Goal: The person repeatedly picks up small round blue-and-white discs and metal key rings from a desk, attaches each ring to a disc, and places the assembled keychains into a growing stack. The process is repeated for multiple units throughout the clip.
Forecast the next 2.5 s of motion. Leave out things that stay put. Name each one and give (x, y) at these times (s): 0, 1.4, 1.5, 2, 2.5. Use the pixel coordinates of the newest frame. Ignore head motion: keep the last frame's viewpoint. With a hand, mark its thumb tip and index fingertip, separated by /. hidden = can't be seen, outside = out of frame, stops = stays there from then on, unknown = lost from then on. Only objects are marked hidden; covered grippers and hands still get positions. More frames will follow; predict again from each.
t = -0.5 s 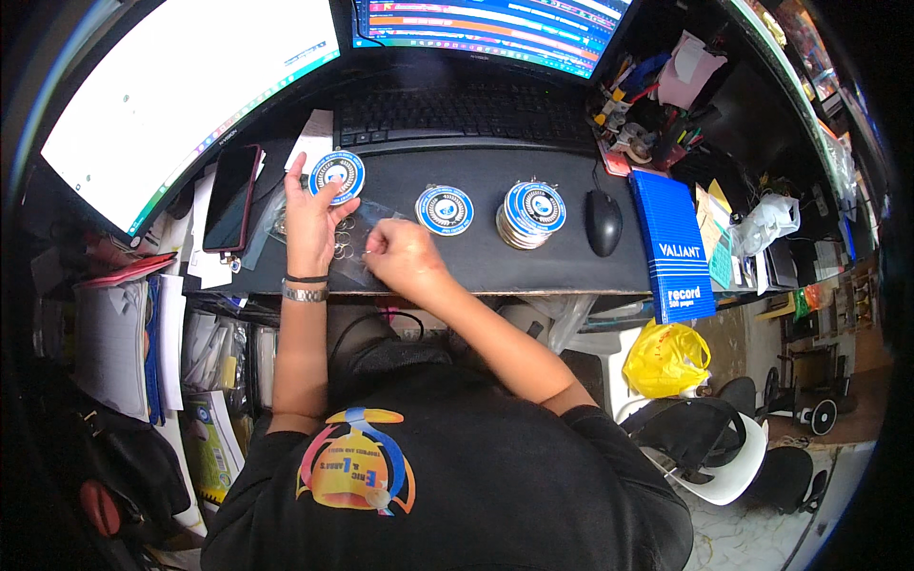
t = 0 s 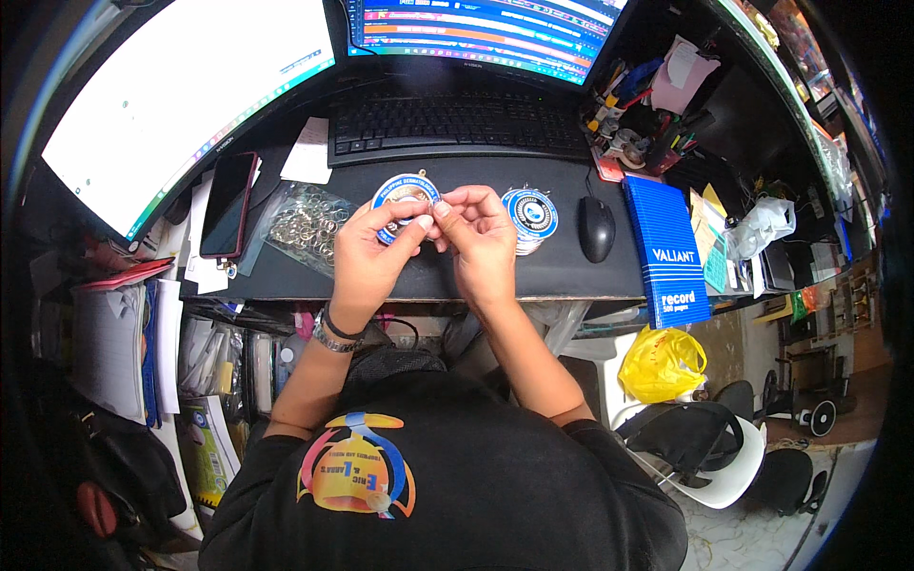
round blue-and-white disc: (404, 204) (415, 217) (415, 217) (415, 223) (432, 240)
small metal key ring: (433, 211) (440, 229) (440, 229) (442, 235) (466, 211)
left hand: (424, 221)/(423, 206) (430, 232)/(426, 227) (430, 233)/(426, 227) (432, 237)/(428, 230) (438, 245)/(421, 246)
right hand: (437, 205)/(442, 196) (441, 233)/(450, 227) (441, 234)/(453, 226) (443, 237)/(453, 230) (469, 208)/(477, 205)

